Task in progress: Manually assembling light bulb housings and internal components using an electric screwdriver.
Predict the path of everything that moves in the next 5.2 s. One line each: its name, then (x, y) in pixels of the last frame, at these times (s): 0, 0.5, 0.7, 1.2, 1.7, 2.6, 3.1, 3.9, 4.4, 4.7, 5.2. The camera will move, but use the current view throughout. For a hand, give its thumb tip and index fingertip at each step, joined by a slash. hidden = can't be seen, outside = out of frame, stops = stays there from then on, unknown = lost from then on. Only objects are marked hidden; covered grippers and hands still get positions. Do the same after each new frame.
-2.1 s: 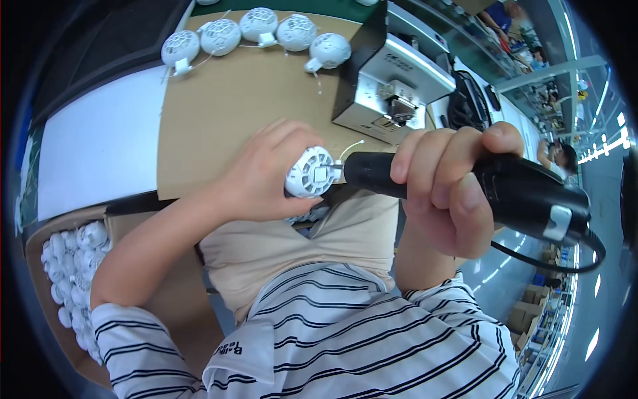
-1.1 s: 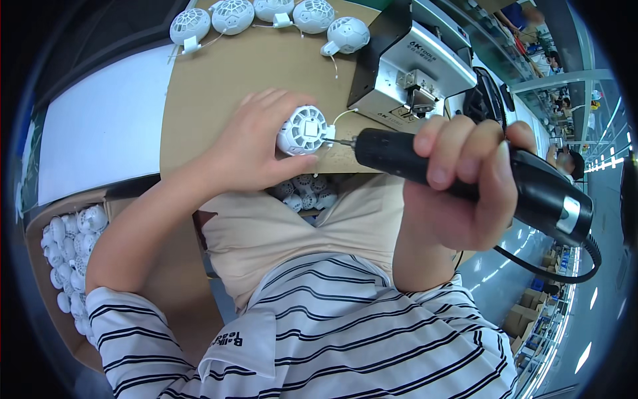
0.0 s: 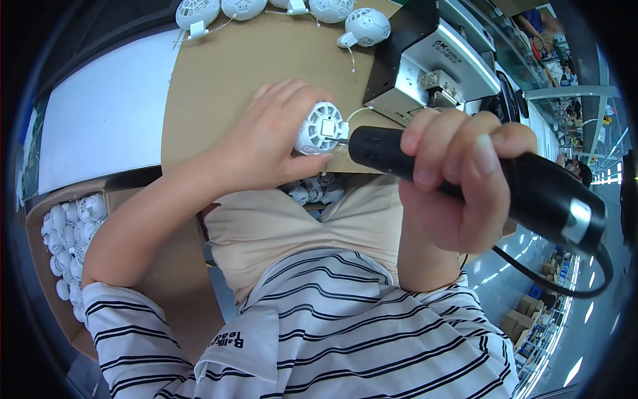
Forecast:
black electric screwdriver: (474, 175) (495, 158) (480, 149) (458, 142) (453, 154) (423, 127) (437, 148) (424, 132) (427, 141) (432, 112) (443, 134)
white lattice bulb housing: (319, 129) (335, 232) (166, 291) hidden hidden hidden hidden hidden hidden hidden hidden
left hand: (318, 151)/(330, 104) (317, 255)/(335, 202) (189, 322)/(162, 255) (245, 248)/(245, 241) (299, 190)/(292, 180) (307, 171)/(294, 187) (315, 192)/(313, 177) (290, 123)/(292, 107) (286, 194)/(287, 158) (274, 174)/(272, 139) (289, 167)/(271, 141)
right hand: (483, 155)/(510, 107) (523, 149)/(524, 135) (499, 140)/(499, 129) (487, 126)/(485, 115) (488, 126)/(485, 128) (460, 91)/(455, 100) (481, 119)/(473, 126) (462, 101)/(457, 108) (489, 111)/(486, 118) (465, 85)/(461, 92) (485, 113)/(480, 119)

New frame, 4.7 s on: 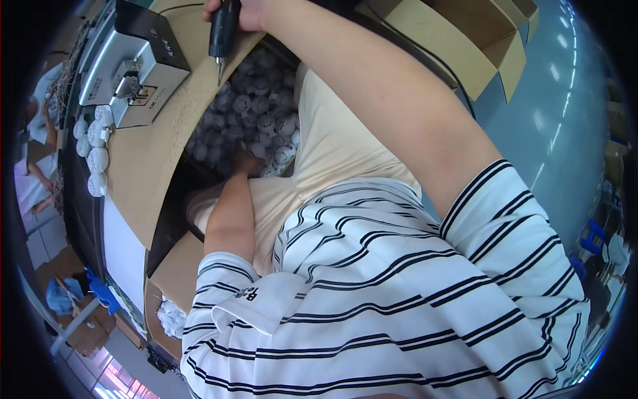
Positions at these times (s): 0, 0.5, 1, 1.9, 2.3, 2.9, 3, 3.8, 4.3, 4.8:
black electric screwdriver: (224, 25) (225, 32) (228, 32) (230, 35) (230, 37) (234, 28) (229, 32) (239, 14) (244, 17) outside
white lattice bulb housing: hidden hidden hidden (297, 144) (296, 125) (298, 126) (293, 134) hidden hidden hidden
left hand: (265, 158)/(243, 140) (275, 142)/(249, 139) (266, 131)/(248, 131) (283, 124)/(290, 130) (288, 106)/(298, 109) (290, 110)/(296, 115) (283, 119)/(290, 121) (236, 85)/(245, 91) (289, 149)/(290, 149) (88, 119)/(90, 115)
right hand: outside outside outside outside (203, 2)/(206, 10) outside outside outside outside outside

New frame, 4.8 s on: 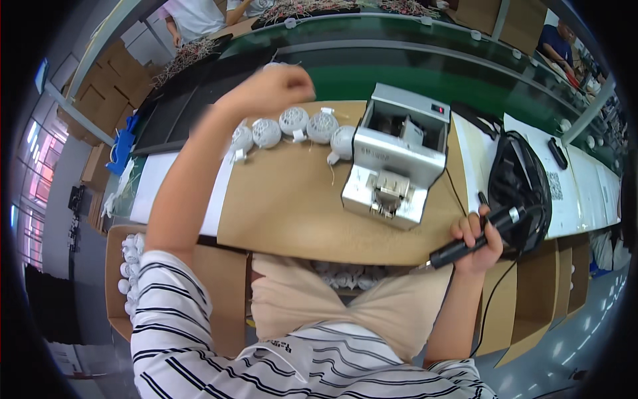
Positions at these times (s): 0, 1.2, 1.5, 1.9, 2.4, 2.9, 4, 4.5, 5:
black electric screwdriver: (477, 237) (474, 235) (478, 237) (478, 269) (420, 229) (302, 265) (429, 254) (377, 262) (295, 261)
white lattice bulb housing: (276, 70) (300, 157) (266, 155) (308, 233) (305, 230) (308, 233) (305, 230) stops
left hand: (298, 102)/(300, 98) (295, 171)/(301, 142) (273, 186)/(260, 130) (300, 247)/(306, 196) (300, 247)/(310, 212) (302, 248)/(313, 219) (301, 251)/(309, 216) (303, 247)/(310, 212) (305, 246)/(312, 212)
right hand: (488, 224)/(484, 209) (491, 220)/(487, 204) (494, 219)/(490, 205) (488, 248)/(495, 223) (400, 199)/(426, 170) (317, 255)/(294, 210) (428, 218)/(443, 181) (379, 234)/(388, 192) (310, 252)/(282, 213)

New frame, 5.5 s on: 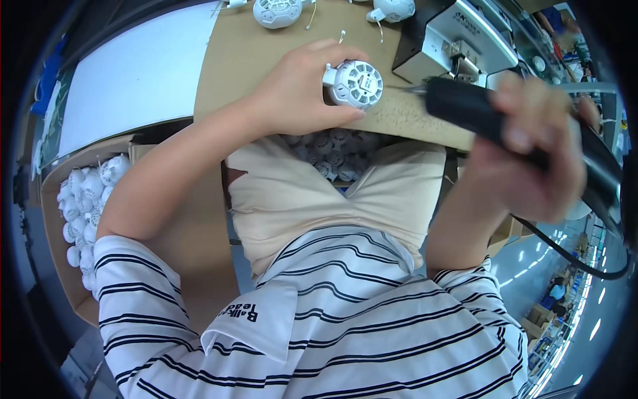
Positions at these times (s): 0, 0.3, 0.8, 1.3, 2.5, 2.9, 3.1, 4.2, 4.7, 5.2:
black electric screwdriver: (518, 130) (513, 184) (525, 195) (533, 169) (510, 119) (484, 113) (487, 106) (552, 117) (504, 97) (482, 82)
white lattice bulb housing: (356, 85) (346, 211) hidden hidden hidden hidden hidden hidden hidden hidden
white lattice bulb housing: (277, 9) (277, 9) (277, 9) (312, 46) (349, 89) (349, 90) (351, 86) (348, 86) (351, 85) (354, 86)
left hand: (349, 112)/(364, 69) (335, 219)/(358, 193) (333, 166)/(347, 136) (319, 71)/(322, 24) (340, 120)/(349, 69) (351, 116)/(350, 68) (349, 114)/(349, 68) (340, 108)/(339, 86) (343, 110)/(346, 86) (347, 109)/(352, 85)
right hand: (524, 106)/(532, 55) (552, 188)/(564, 161) (539, 195)/(553, 171) (547, 160)/(559, 137) (544, 114)/(558, 60) (512, 97)/(524, 38) (499, 95)/(512, 34) (553, 81)/(562, 65) (513, 72)/(523, 19) (508, 67)/(514, 9)

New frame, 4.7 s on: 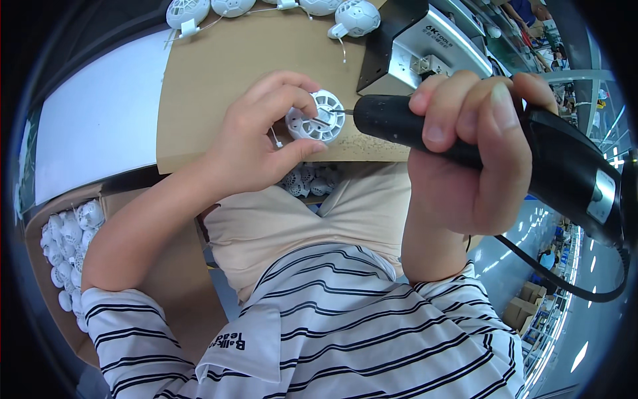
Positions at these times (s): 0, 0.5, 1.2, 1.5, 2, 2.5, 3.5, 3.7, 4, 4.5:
black electric screwdriver: (488, 145) (465, 135) (521, 197) (514, 208) (515, 201) (521, 200) (498, 163) (486, 143) (472, 143) (514, 141)
white lattice bulb housing: (316, 118) (318, 118) (333, 171) (331, 187) hidden hidden hidden hidden hidden hidden
white lattice bulb housing: (187, 11) (187, 11) (187, 11) (187, 11) (189, 9) (175, 41) (304, 121) (307, 122) (306, 123) (308, 130)
left hand: (309, 144)/(310, 119) (313, 141)/(316, 119) (320, 181)/(330, 163) (315, 195)/(324, 187) (199, 36)/(187, 9) (198, 39)/(168, 24) (305, 145)/(320, 96) (307, 146)/(325, 97) (305, 143)/(325, 96) (302, 146)/(324, 103)
right hand: (501, 113)/(521, 50) (497, 114)/(517, 46) (567, 229)/(602, 201) (548, 232)/(577, 203) (532, 202)/(556, 173) (532, 193)/(555, 163) (531, 151)/(572, 91) (503, 113)/(529, 42) (490, 114)/(519, 49) (514, 117)/(536, 54)

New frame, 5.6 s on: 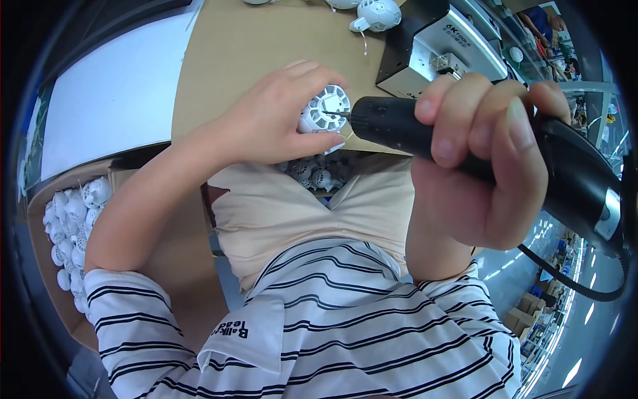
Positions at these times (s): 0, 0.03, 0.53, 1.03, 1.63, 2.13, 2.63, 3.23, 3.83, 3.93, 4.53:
black electric screwdriver: (483, 148) (482, 147) (465, 142) (514, 177) (539, 218) (493, 150) (485, 148) (488, 148) (495, 144) stops
left hand: (332, 131)/(341, 91) (332, 131)/(342, 92) (332, 133)/(342, 93) (330, 143)/(343, 102) (282, 212)/(303, 178) outside outside outside outside outside outside
right hand: (516, 145)/(559, 68) (513, 140)/(552, 61) (501, 132)/(535, 55) (515, 166)/(541, 113) (570, 233)/(583, 204) (511, 141)/(510, 126) (499, 146)/(496, 129) (498, 153)/(496, 136) (496, 163)/(498, 139) stops

